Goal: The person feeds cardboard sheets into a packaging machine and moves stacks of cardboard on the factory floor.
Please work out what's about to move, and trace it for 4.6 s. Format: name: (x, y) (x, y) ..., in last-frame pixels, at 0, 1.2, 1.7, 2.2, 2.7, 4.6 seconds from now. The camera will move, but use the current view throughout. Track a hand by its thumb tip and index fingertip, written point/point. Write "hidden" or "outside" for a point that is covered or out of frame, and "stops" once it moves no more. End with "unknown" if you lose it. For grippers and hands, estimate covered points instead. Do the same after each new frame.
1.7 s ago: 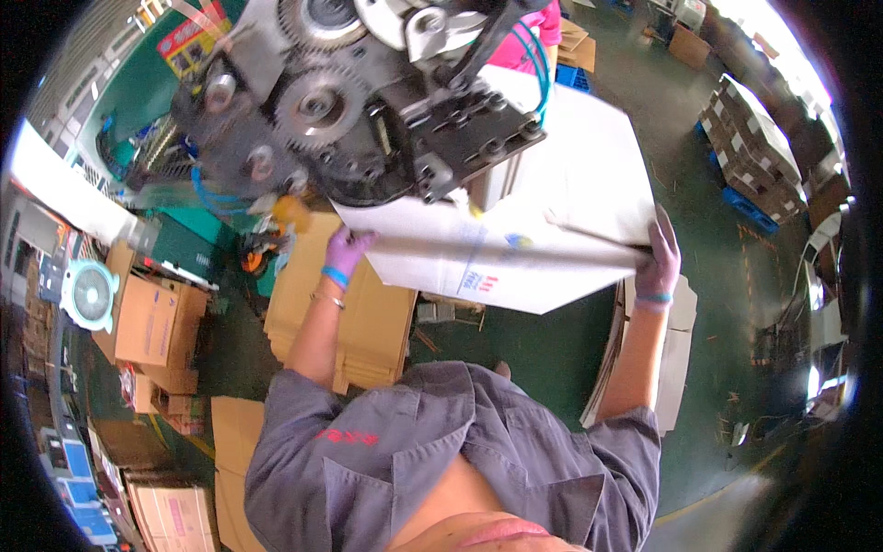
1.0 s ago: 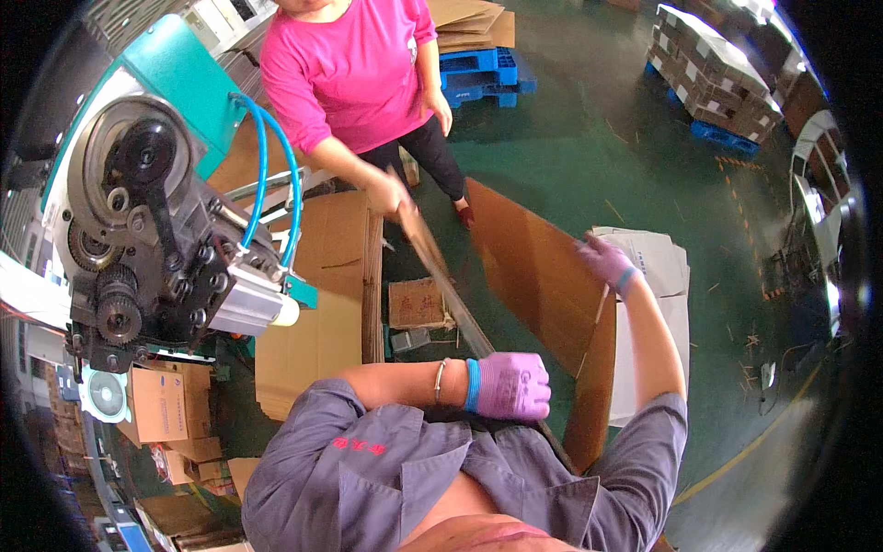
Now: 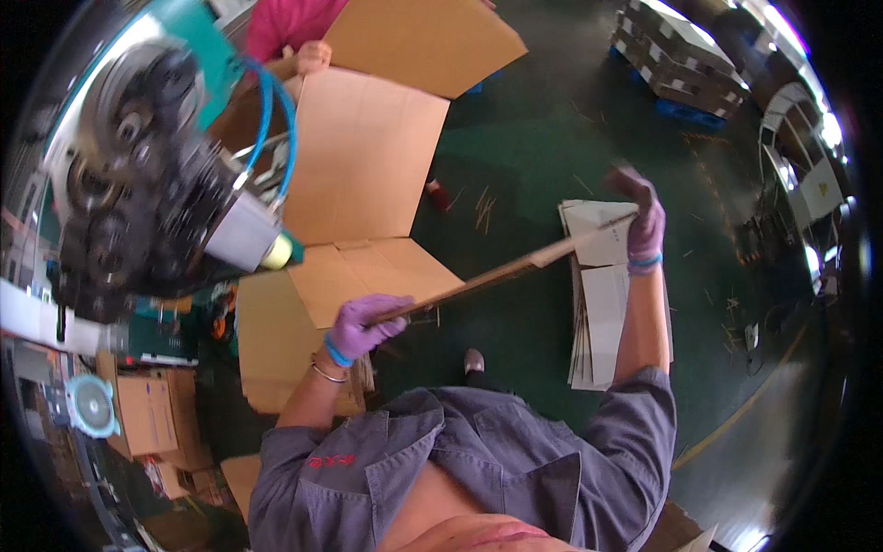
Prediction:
white printed cardboard carton: (400, 269) (323, 264) (368, 260) (347, 275) (325, 283) (583, 253)
left hand: (405, 322)/(406, 303) (262, 276)/(245, 253) (236, 276)/(227, 250) (240, 265)/(236, 238) (246, 260)/(231, 231) (389, 391)/(376, 389)
right hand: (647, 192)/(623, 170) (452, 176)/(450, 154) (444, 146)/(436, 136) (455, 143)/(447, 135) (415, 184)/(426, 157) (531, 394)/(530, 394)

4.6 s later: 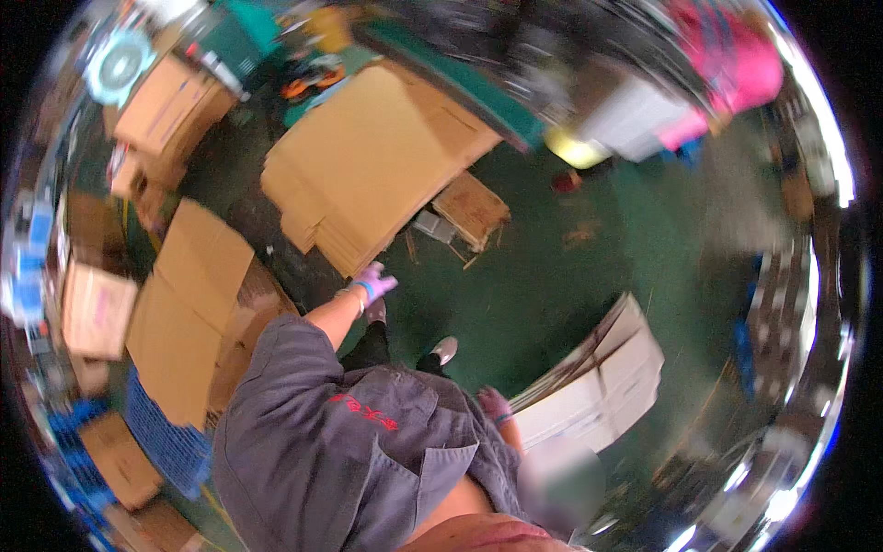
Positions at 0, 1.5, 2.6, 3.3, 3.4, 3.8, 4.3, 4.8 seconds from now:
white printed cardboard carton: (370, 163) (354, 168) (563, 245) (514, 195) (518, 199) (507, 188) (499, 188) (545, 210)
left hand: (391, 286)/(380, 272) (305, 211)/(308, 175) (426, 109)/(434, 79) (434, 74)/(444, 42) (431, 74)/(439, 37) (433, 68)/(445, 25) (440, 77)/(447, 34) (395, 115)/(386, 92)
right hand: (478, 393)/(476, 391) (433, 277)/(451, 243) (701, 179)/(671, 155) (687, 222)/(681, 201) (680, 219)/(676, 200) (650, 242)/(665, 213) (661, 221)/(662, 205) (687, 286)/(703, 266)

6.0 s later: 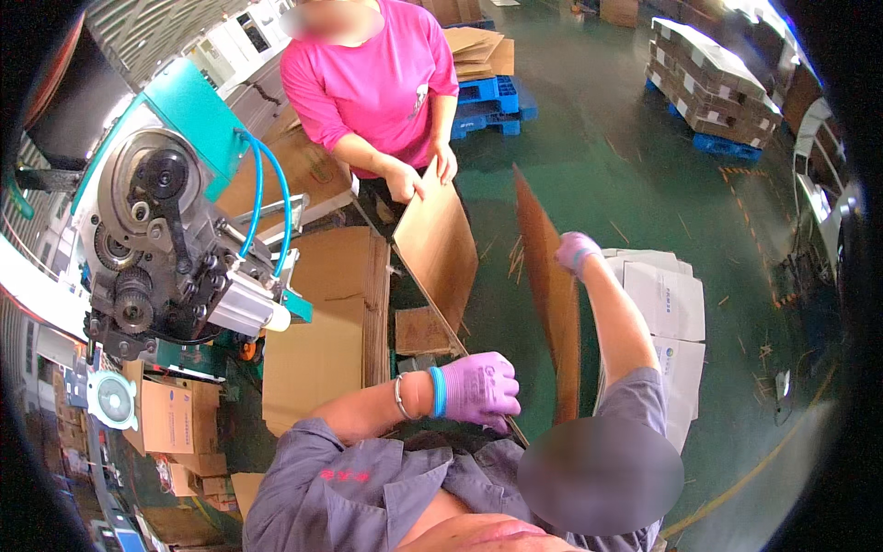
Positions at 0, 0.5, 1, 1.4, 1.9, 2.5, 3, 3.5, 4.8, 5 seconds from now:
white printed cardboard carton: (531, 317) (504, 233) (419, 356) (367, 349) (410, 321) (440, 322) (422, 331) (419, 323) (480, 307) (602, 313)
left hand: (502, 425)/(509, 407) (428, 243)/(438, 239) (275, 414)/(265, 401) (301, 399)/(306, 384) (272, 327)/(260, 304) (256, 325)/(244, 301) (265, 314)/(252, 292) (273, 306)/(269, 288) (399, 366)/(375, 352) (526, 387)/(507, 365)
right hand: (557, 258)/(563, 256) (457, 373)/(464, 347) (507, 318)/(502, 315) (336, 380)/(350, 366) (433, 296)/(423, 291) (432, 210)/(423, 203) (451, 222)/(439, 215) (440, 277)/(421, 251) (604, 329)/(635, 303) (741, 317)/(759, 302)

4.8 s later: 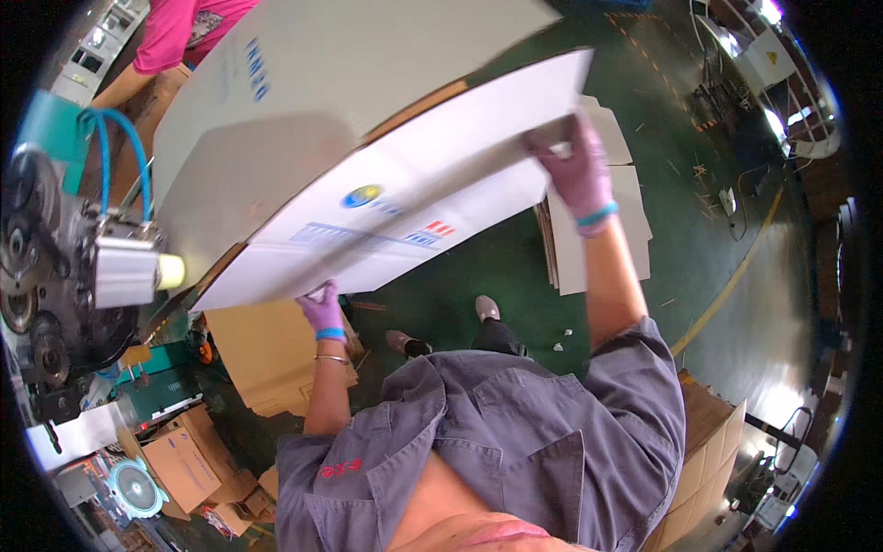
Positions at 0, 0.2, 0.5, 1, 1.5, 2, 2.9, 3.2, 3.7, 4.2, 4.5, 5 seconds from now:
white printed cardboard carton: (386, 186) (534, 140) (596, 187) (581, 177) stops
white printed cardboard carton: (269, 352) (269, 352) (269, 352) (269, 352) (233, 381) (200, 397) (147, 342) (212, 249) (237, 273) (248, 277) (232, 289) (234, 296)
left hand: (330, 280)/(301, 279) (466, 244)/(436, 230) (494, 272)/(472, 243) (344, 374)/(352, 395) (344, 384)/(349, 386) (244, 451)/(222, 445) (228, 341)/(197, 327) (197, 318)/(179, 308) (176, 304)/(159, 284) (178, 295)/(157, 280) (171, 296)/(146, 279) (173, 299)/(152, 276)
right hand: (524, 143)/(549, 109) (672, 115)/(687, 102) (613, 215)/(618, 203) (488, 315)/(480, 301) (403, 348)/(393, 333) (283, 354)/(269, 333) (336, 261)/(326, 244) (317, 79)/(278, 121) (297, 78)/(290, 76) (309, 94)/(304, 93) (292, 143)/(278, 126) (291, 152)/(280, 133)

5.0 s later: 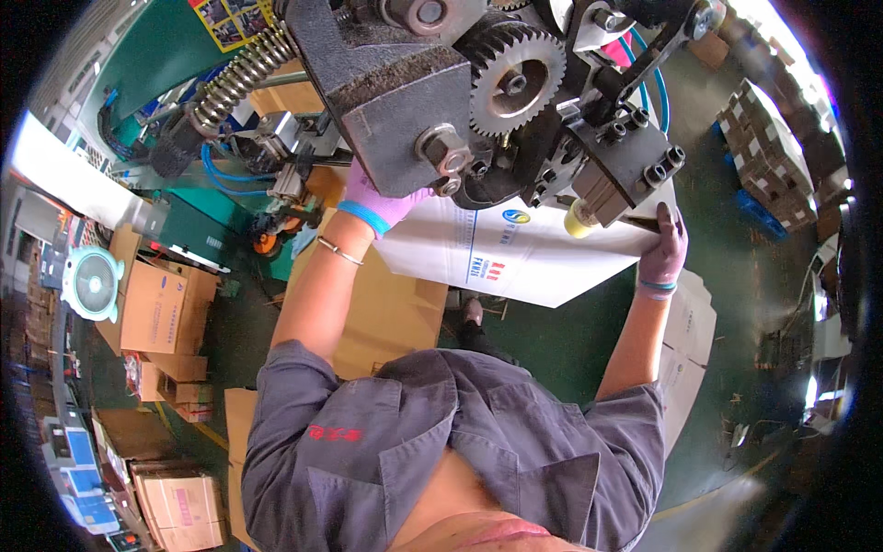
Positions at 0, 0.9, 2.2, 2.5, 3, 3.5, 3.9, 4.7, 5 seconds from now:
white printed cardboard carton: (531, 258) (601, 238) (638, 290) (679, 243) (560, 312) (478, 315) (542, 260) (622, 240) (586, 259)
left hand: (403, 188)/(408, 150) (460, 247)/(457, 238) (680, 289)/(681, 266) (660, 225)/(650, 224) (461, 327)/(442, 295) (465, 320)/(494, 301) (486, 262)/(494, 209) (433, 210)/(424, 176) (430, 197)/(425, 164)
right hand: (657, 218)/(657, 198) (704, 285)/(702, 272) (700, 253)/(701, 242) (642, 342)/(649, 320) (679, 267)/(663, 259) (554, 313)/(552, 299) (644, 280)/(670, 239) (692, 166)/(669, 152) (682, 185)/(672, 162)

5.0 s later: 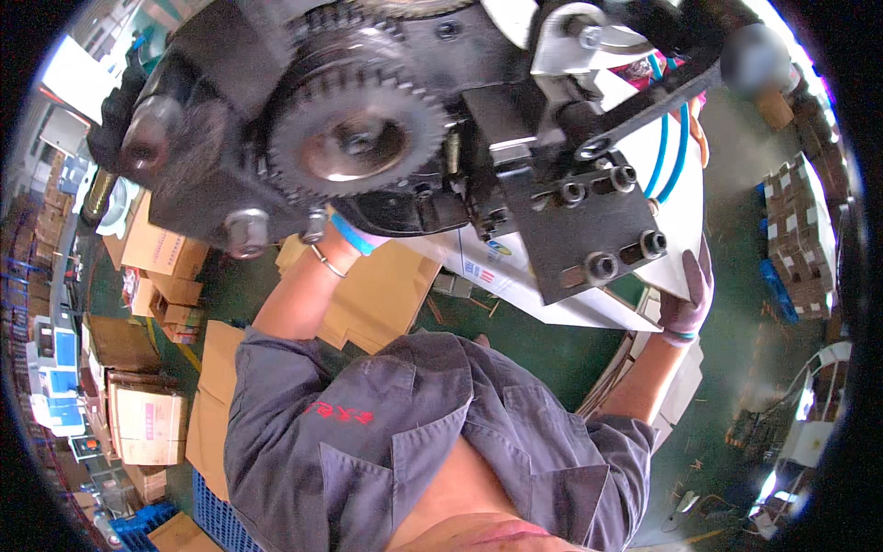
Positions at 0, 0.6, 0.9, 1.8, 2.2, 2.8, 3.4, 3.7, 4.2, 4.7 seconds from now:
white printed cardboard carton: (552, 304) (523, 276) (522, 274) (549, 251) (584, 308) (636, 407) (643, 382) stops
white printed cardboard carton: (375, 297) (375, 297) (375, 297) (375, 297) (375, 297) (375, 297) (355, 255) (323, 271) (305, 318) (402, 339)
left hand: (413, 194)/(416, 159) (398, 180)/(414, 147) (422, 186)/(433, 148) (387, 235)/(370, 203) (493, 316)/(471, 284) (513, 388)/(506, 361) (388, 331)/(367, 343) (365, 351)/(365, 351) (344, 386)/(344, 370) (419, 290)/(419, 275)
right hand: (692, 256)/(691, 226) (686, 266)/(689, 243) (647, 282)/(657, 255) (665, 337)/(667, 320) (671, 434)/(680, 431) (596, 463)/(598, 455) (547, 407)/(550, 400) (465, 387)/(467, 362) (475, 384)/(483, 346) (507, 362)/(508, 336)

